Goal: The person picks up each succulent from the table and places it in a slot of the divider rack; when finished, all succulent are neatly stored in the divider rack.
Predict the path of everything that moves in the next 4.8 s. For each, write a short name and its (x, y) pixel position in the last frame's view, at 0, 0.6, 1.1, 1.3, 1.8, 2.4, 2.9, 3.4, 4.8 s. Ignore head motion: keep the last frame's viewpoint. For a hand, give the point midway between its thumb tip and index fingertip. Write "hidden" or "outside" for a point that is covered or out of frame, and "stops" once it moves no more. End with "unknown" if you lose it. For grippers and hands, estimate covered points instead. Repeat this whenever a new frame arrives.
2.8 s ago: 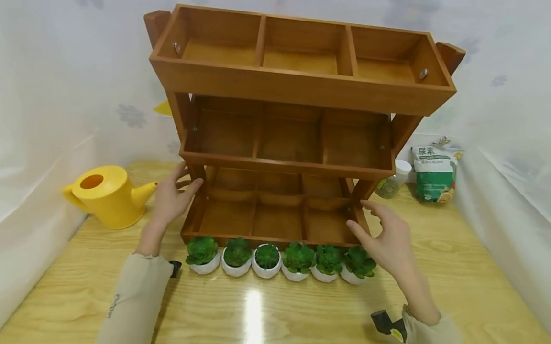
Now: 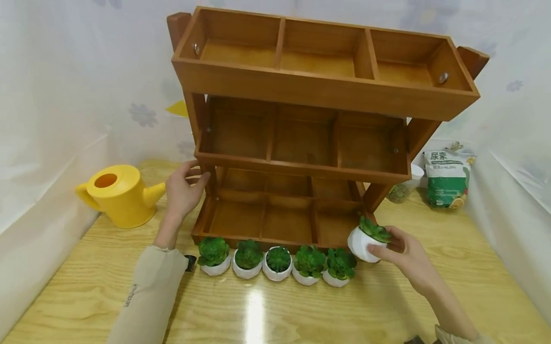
green succulent in white pot: (368, 240) (347, 221) (338, 213) (336, 215) (331, 218) (334, 222) (336, 225) stops
right hand: (373, 238) (354, 218) (343, 211) (342, 210) (336, 214) (337, 222) (338, 226) (348, 215) (350, 271)

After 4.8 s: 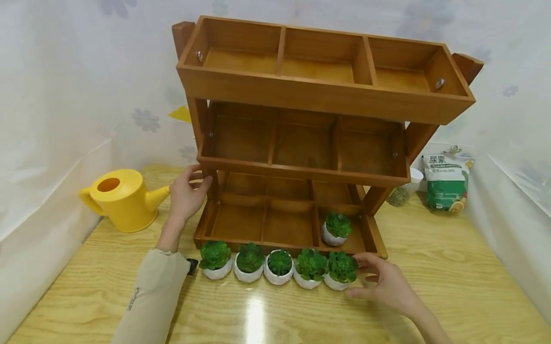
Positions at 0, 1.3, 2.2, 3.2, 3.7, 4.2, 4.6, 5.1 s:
green succulent in white pot: (340, 270) (342, 271) (352, 267) (339, 228) (315, 213) (301, 207) (288, 210) (279, 214)
right hand: (351, 273) (344, 274) (358, 265) (345, 227) (323, 210) (312, 201) (294, 204) (283, 210)

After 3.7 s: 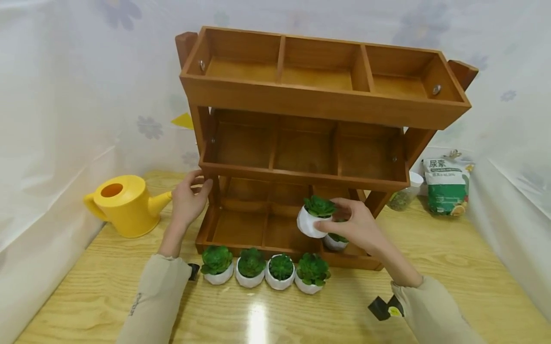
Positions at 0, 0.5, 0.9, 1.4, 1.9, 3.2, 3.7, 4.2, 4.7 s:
green succulent in white pot: (315, 217) (302, 211) (288, 214) (280, 218) (278, 224) (286, 226) stops
right hand: (323, 214) (312, 205) (295, 208) (284, 214) (284, 222) (306, 221) (322, 249) (329, 264) (325, 275)

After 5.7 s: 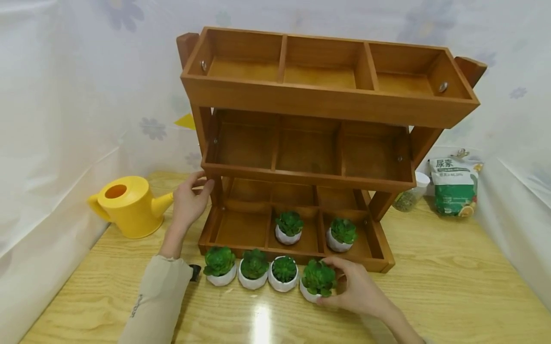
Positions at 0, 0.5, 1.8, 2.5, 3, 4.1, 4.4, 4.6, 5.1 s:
leafy succulent in white pot: (317, 281) (319, 285) (320, 260) (274, 227) (253, 222) (237, 221) (241, 221) (242, 222) (240, 227)
right hand: (320, 283) (320, 286) (323, 258) (277, 227) (255, 220) (241, 220) (244, 217) (244, 219) (241, 223)

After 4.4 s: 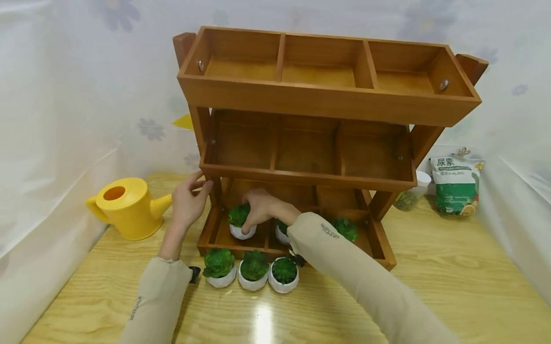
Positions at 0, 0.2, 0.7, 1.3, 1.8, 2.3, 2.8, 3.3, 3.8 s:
right hand: (244, 218) (244, 220) (241, 224) (243, 215) (254, 216) (278, 238) (293, 251) (301, 275) (287, 276)

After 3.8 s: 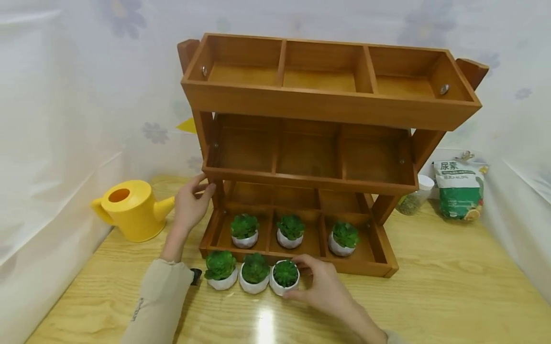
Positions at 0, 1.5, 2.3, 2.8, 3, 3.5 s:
spiky succulent in white pot: (285, 277) (287, 284) (288, 273) (300, 225) (310, 199) (339, 165)
right hand: (287, 278) (289, 283) (291, 270) (305, 225) (315, 201) (346, 167)

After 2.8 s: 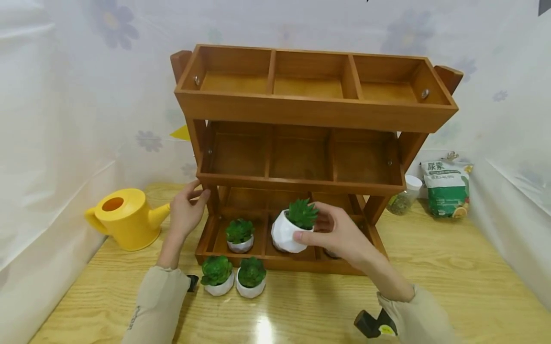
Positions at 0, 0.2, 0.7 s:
spiky succulent in white pot: (294, 226) (302, 200) (329, 167)
right hand: (299, 226) (307, 202) (336, 169)

